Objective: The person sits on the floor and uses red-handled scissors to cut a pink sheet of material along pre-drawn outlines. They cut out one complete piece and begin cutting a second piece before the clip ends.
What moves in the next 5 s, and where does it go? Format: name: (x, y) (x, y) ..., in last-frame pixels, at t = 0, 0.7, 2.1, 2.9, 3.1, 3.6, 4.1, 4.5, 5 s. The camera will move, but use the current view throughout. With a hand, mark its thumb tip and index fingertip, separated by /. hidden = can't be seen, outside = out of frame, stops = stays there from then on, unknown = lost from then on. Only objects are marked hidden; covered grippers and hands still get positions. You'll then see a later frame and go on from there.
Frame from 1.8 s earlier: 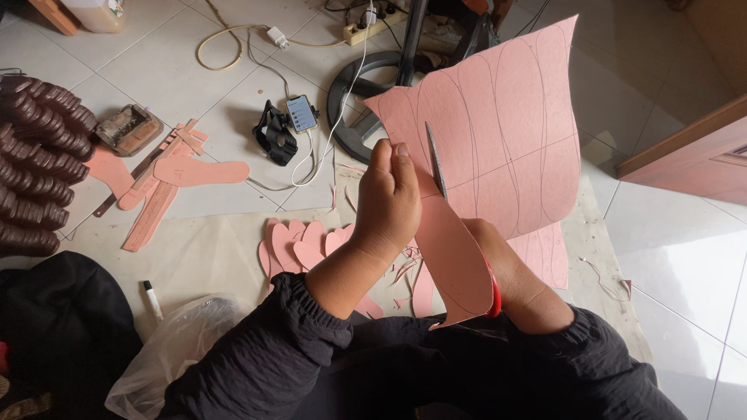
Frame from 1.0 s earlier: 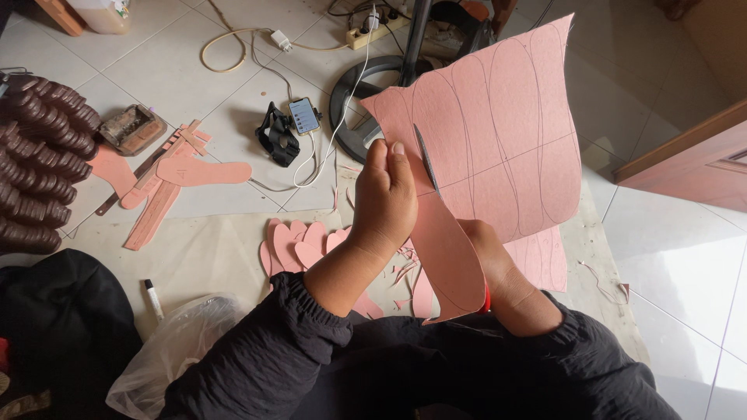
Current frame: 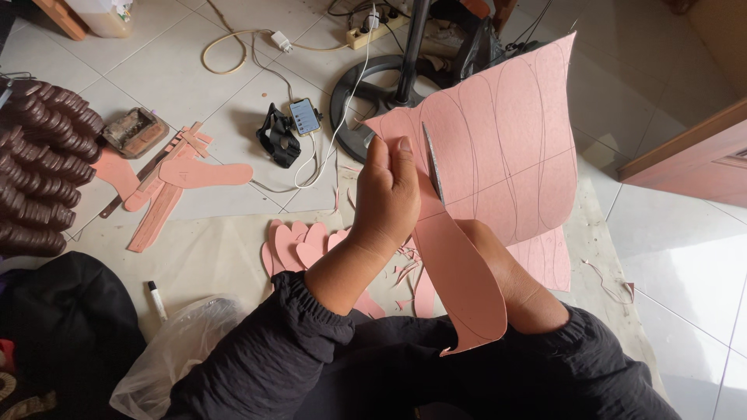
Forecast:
red-handled scissors: (445, 208) (436, 200) (453, 206) (442, 193) (433, 193) (456, 212) stops
pink sheet with drawn outlines: (502, 142) (495, 141) (528, 153) (514, 144) (504, 155) (541, 177) (540, 176) (506, 165) (527, 184)
pink insole-shaped piece: (444, 243) (439, 240) (455, 251) (452, 245) (442, 246) (456, 269) (455, 266) (453, 263) (443, 281)
left hand: (407, 144)/(405, 157) (398, 141)/(396, 158) (421, 157)/(418, 177) (411, 153)/(415, 170) (393, 138)/(402, 140) (426, 154)/(428, 153) (424, 155)/(421, 167) (422, 154)/(421, 153) (431, 169)/(437, 165)
right hand: (436, 256)/(434, 258) (429, 249)/(429, 252) (439, 244)/(445, 251) (432, 234)/(434, 244) (426, 242)/(426, 247) (439, 250)/(445, 244) (438, 246)/(448, 244) (437, 245)/(447, 247) (446, 229)/(449, 233)

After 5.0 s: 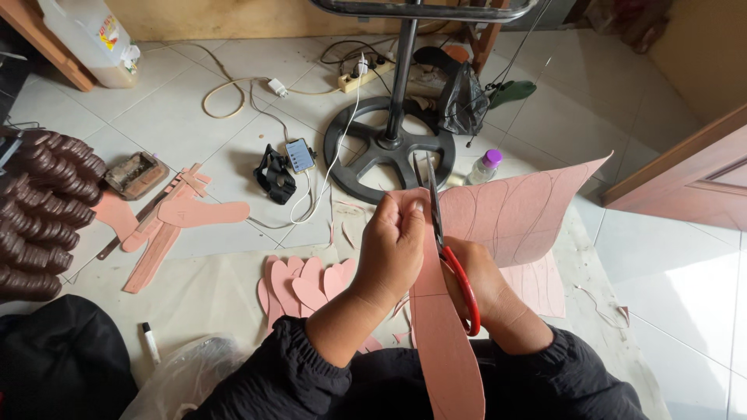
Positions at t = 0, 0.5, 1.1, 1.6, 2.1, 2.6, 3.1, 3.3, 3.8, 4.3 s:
red-handled scissors: (444, 247) (444, 248) (452, 247) (456, 244) (460, 246) (462, 253) (467, 257) stops
pink sheet with drawn outlines: (510, 216) (510, 218) (510, 222) (515, 221) (487, 198) (440, 204) (459, 202) (460, 211) (441, 259) (441, 274)
pink insole-shaped piece: (437, 313) (440, 314) (432, 312) (432, 312) (412, 313) (392, 319) (397, 325) (396, 326) (378, 325) (361, 314)
left hand: (419, 204)/(425, 200) (420, 204)/(426, 200) (428, 210)/(435, 204) (432, 208)/(440, 204) (428, 215)/(430, 220) (434, 227)/(445, 227) (443, 231)/(451, 229) (443, 232)/(454, 231) (439, 241)/(451, 241) (430, 247)/(419, 257)
right hand: (437, 260)/(441, 264) (440, 261)/(443, 268) (451, 267)/(447, 274) (453, 266)/(454, 276) (453, 268)/(457, 278) (457, 284)/(458, 286) (459, 288)/(469, 289) (464, 284)/(473, 293) (469, 292)/(477, 297) (472, 286)/(476, 284)

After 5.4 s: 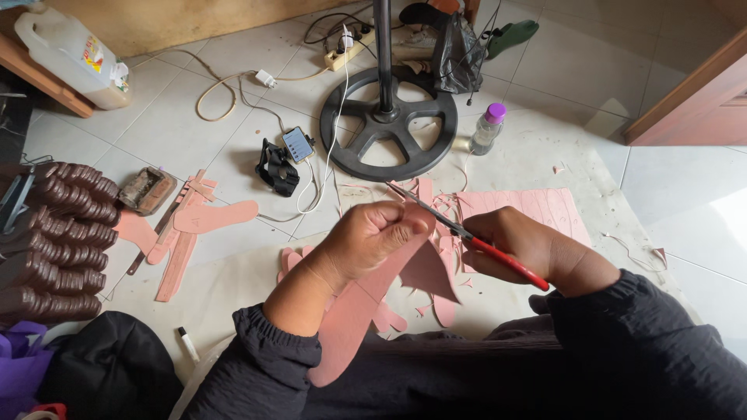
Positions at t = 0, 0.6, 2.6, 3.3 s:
red-handled scissors: (465, 236) (482, 181) (534, 144) (515, 170)
pink sheet with drawn outlines: (427, 266) (421, 246) stops
pink insole-shaped piece: (360, 297) (352, 232) (410, 124) (356, 92)
left hand: (419, 227)/(427, 227) (450, 233)/(435, 221) unknown
right hand: (469, 261)/(474, 255) (461, 213)/(467, 212) (492, 167)/(494, 169) (471, 187)/(477, 187)

